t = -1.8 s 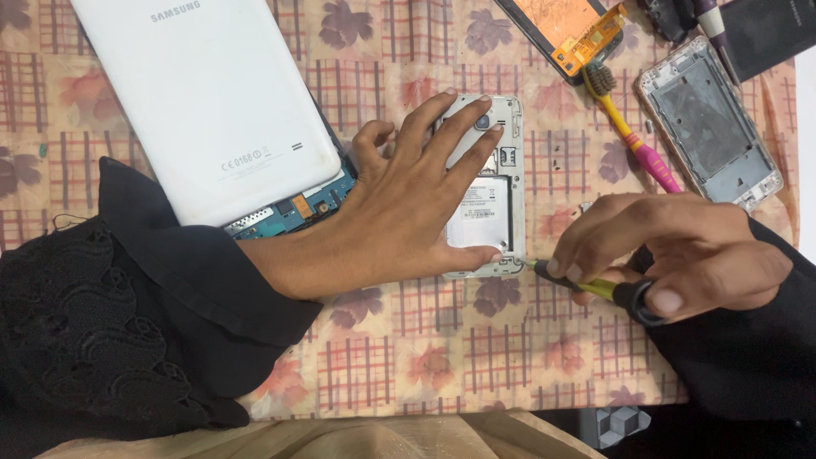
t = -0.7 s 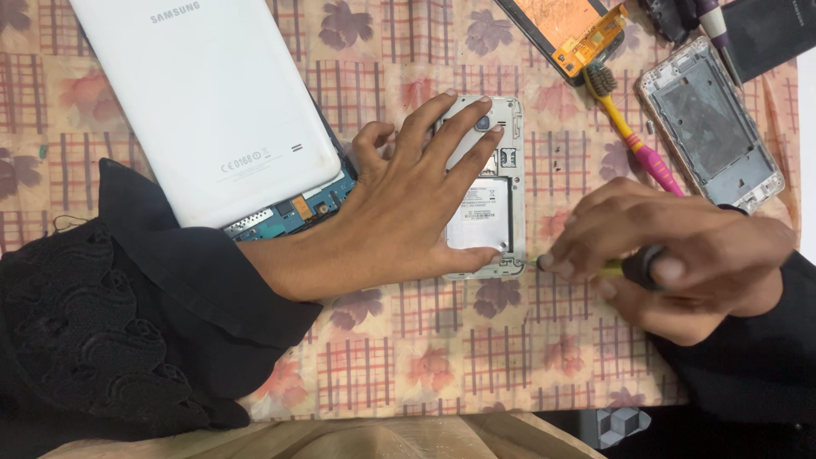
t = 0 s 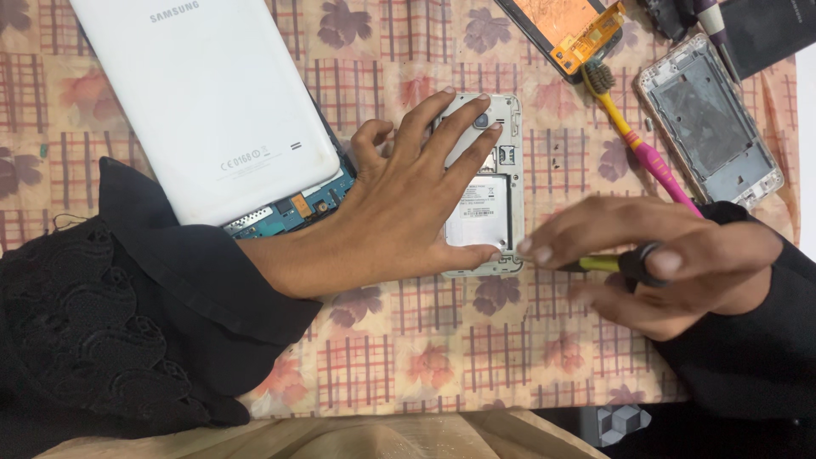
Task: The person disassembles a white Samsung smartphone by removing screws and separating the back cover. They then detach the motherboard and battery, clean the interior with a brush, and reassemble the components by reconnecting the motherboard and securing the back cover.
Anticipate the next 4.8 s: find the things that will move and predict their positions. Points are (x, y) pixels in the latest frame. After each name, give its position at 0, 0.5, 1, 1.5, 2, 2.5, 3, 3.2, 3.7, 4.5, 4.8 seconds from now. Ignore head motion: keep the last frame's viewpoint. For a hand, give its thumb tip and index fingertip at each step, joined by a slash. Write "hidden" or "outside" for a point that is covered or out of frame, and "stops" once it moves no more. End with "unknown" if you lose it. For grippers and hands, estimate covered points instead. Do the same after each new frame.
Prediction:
green and black screwdriver: (589, 263) (605, 274) hidden hidden hidden hidden (606, 131) (598, 143) (606, 143) (601, 179) (613, 169)
smartphone body: (481, 195) (481, 195) (481, 195) (481, 195) (481, 195) (481, 195) (481, 195) (481, 195) (487, 221) (492, 239) (492, 239)
white phone back frame: (486, 176) (486, 176) (486, 176) (486, 176) (486, 176) (486, 176) (486, 176) (486, 176) (490, 207) (494, 225) (494, 225)
left hand: (481, 260)/(486, 137) (482, 259)/(487, 136) (479, 259)/(487, 141) (481, 261)/(489, 142) (483, 267)/(487, 121) (487, 266)/(488, 126) (486, 266)/(485, 134) (485, 265)/(484, 136) (479, 212)/(486, 142) (478, 232)/(486, 147) (480, 232)/(485, 152)
right hand: (572, 304)/(646, 264) (593, 290)/(645, 263) (573, 264)/(527, 243) (529, 284)/(511, 257) (526, 280)/(491, 257) (531, 286)/(496, 263) (591, 166)/(596, 114) (582, 173)/(579, 124) (594, 167)/(582, 128) (560, 192)/(746, 166) (563, 183)/(751, 174)

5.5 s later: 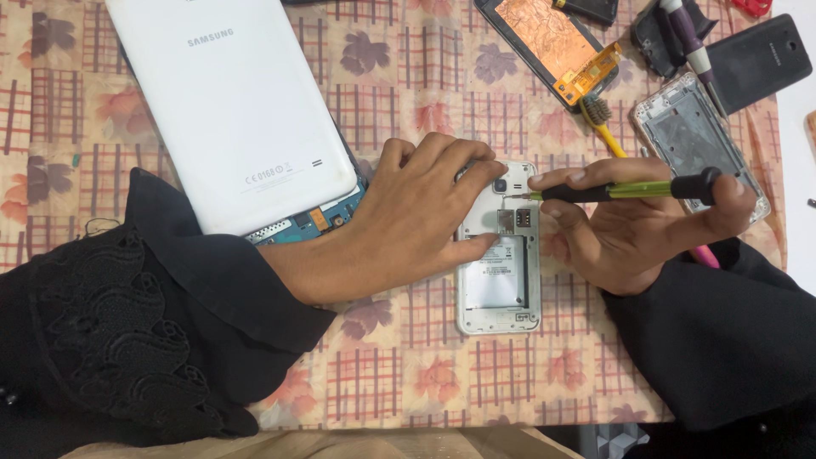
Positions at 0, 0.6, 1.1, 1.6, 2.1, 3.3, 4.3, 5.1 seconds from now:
green and black screwdriver: (602, 193) (599, 195) (595, 183) (612, 190) (602, 197) (584, 261) (623, 202) (575, 278)
right hand: (564, 199)/(718, 194) (562, 204)/(697, 186) (560, 193)/(676, 168) (567, 207)/(711, 179) (556, 219)/(695, 193) (656, 299)/(568, 236) (574, 229)/(586, 190) (540, 244)/(534, 224)

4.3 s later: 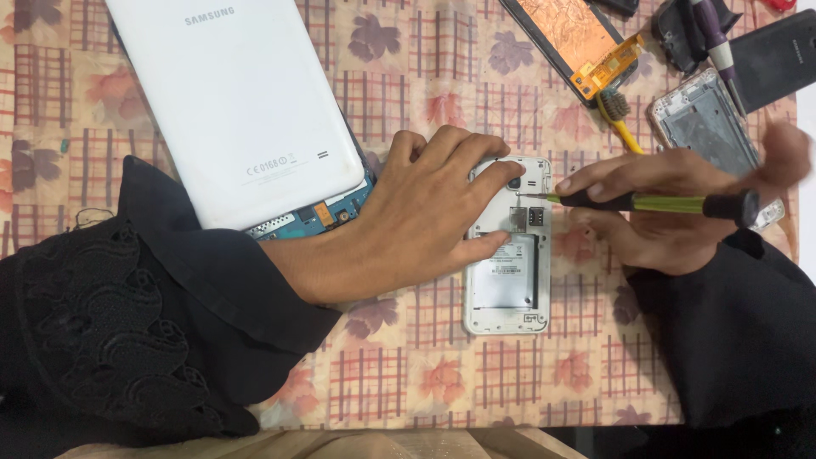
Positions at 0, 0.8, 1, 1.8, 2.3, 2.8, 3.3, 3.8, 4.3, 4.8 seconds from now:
green and black screwdriver: (630, 201) (577, 277) (584, 278) (648, 242) (650, 236) (652, 230) (655, 224) (632, 200) (588, 224) (585, 234)
smartphone body: (507, 249) (507, 249) (507, 249) (507, 249) (507, 249) (507, 249) (507, 249) (510, 251) (509, 215) (504, 214)
white phone back frame: (510, 235) (510, 235) (510, 235) (510, 235) (510, 235) (510, 235) (510, 235) (512, 240) (510, 203) (505, 205)
left hand: (500, 240)/(508, 164) (501, 241)/(511, 167) (504, 243)/(512, 169) (503, 192)/(505, 184) (499, 192)/(484, 177) (550, 151)/(564, 130) (546, 161)/(550, 126) (486, 237)/(499, 136) (494, 225)/(493, 108) (486, 218)/(486, 124)
right hand: (579, 228)/(593, 189) (543, 242)/(538, 222) (554, 231)/(550, 217) (636, 200)/(643, 187) (631, 198)/(651, 178) (636, 219)/(658, 186) (642, 229)/(626, 192) (586, 173)/(606, 157) (512, 227)/(565, 189) (508, 230)/(560, 205)

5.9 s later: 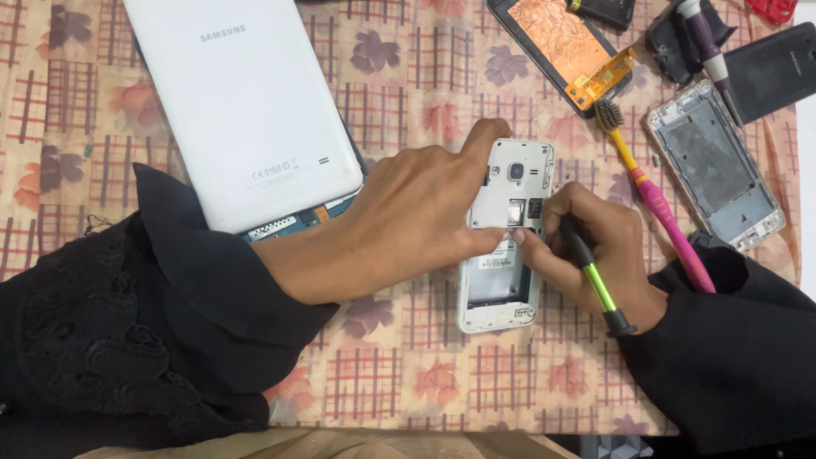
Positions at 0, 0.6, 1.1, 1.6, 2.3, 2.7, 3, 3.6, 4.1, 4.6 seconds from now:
green and black screwdriver: (585, 258) (590, 259) (598, 257) (547, 322) (547, 340) (556, 346) (560, 339) (559, 323) (548, 329) (562, 324)
white phone back frame: (506, 228) (502, 226) (477, 222) (378, 164) (372, 144) stops
blue phone motherboard: hidden hidden hidden (489, 198) (498, 196) (509, 173) (512, 176) (503, 201) stops
left hand: (486, 237)/(491, 133) (488, 237)/(422, 177) (454, 225)/(405, 146) (411, 155)/(387, 78) (477, 228)/(455, 177) (484, 186)/(459, 173) (478, 190)/(450, 175) (455, 219)/(454, 182) (456, 216)/(458, 178) (456, 216)/(479, 165)
right hand: (520, 237)/(556, 234) (531, 233)/(559, 231) (548, 226)/(560, 224) (497, 342)/(521, 300) (490, 341)/(516, 327) (489, 349)/(530, 350) (499, 347)/(535, 345) (503, 331)/(521, 311) (495, 316)/(513, 307) (501, 326)/(531, 309)

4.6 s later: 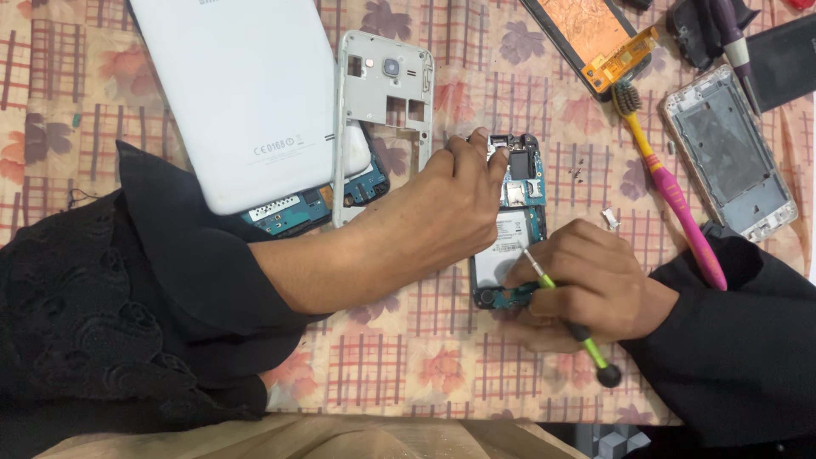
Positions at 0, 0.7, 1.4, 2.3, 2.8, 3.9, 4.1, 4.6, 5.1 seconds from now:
green and black screwdriver: (570, 316) (560, 337) (550, 351) hidden hidden hidden hidden hidden (538, 430)
blue phone motherboard: (513, 187) (517, 160) (512, 155) (521, 162) (528, 165) (531, 182) (532, 182) (533, 184) (546, 162)
L-shaped blue circuit board: (514, 297) (533, 403) hidden hidden hidden hidden hidden hidden hidden
left hand: (462, 203)/(488, 151) (470, 175)/(491, 123) (468, 169)/(486, 118) (463, 164)/(491, 116) (465, 161)/(494, 115) (467, 172)/(491, 128) (466, 170)/(490, 126) (467, 171)/(491, 127) (460, 151)/(486, 106)
right hand: (506, 317)/(539, 301) (509, 325)/(527, 326) (501, 359)/(522, 345) outside/(555, 453) (505, 411)/(491, 398) (505, 387)/(486, 373) (506, 386)/(486, 370) (515, 394)/(492, 375) (542, 420)/(522, 393)

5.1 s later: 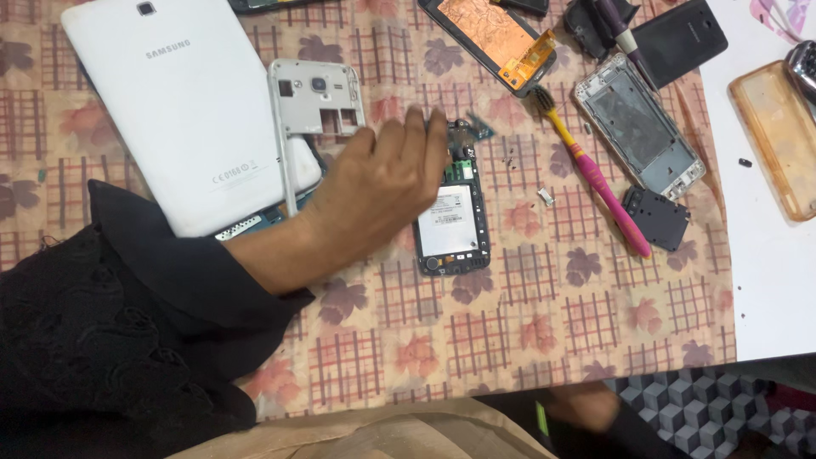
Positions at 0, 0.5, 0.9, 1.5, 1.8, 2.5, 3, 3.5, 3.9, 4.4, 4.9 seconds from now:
green and black screwdriver: (541, 416) (804, 354) (553, 108) (584, 93) (624, 114) (575, 119) stops
smartphone body: (450, 196) (450, 196) (450, 196) (451, 245) (435, 184) (435, 185) (437, 204) stops
blue phone motherboard: (463, 131) (419, 85) (439, 97) (424, 67) stops
pink and yellow toothbrush: (588, 168) (588, 168) (588, 168) (588, 168) (588, 168) (593, 136) (525, 173) (533, 146) (547, 175) (582, 158) (587, 136)
left hand: (412, 151)/(427, 108) (368, 111)/(363, 97) (438, 155)/(437, 104) (460, 335)/(444, 204) (467, 272)/(441, 184) (482, 367)/(498, 296) (438, 317)/(443, 282) (413, 306)/(450, 282) (410, 306)/(450, 285) (418, 309)/(457, 285) (464, 369)/(438, 289)
right hand: (543, 405)/(520, 383) (678, 187)/(705, 172) (523, 79)/(551, 79) (570, 75)/(570, 56) (635, 97)/(587, 76) (593, 156)/(620, 159) (543, 201)/(507, 163) (561, 173)/(554, 156) (568, 182)/(564, 164) (601, 187)/(596, 172) (601, 163)/(599, 145)

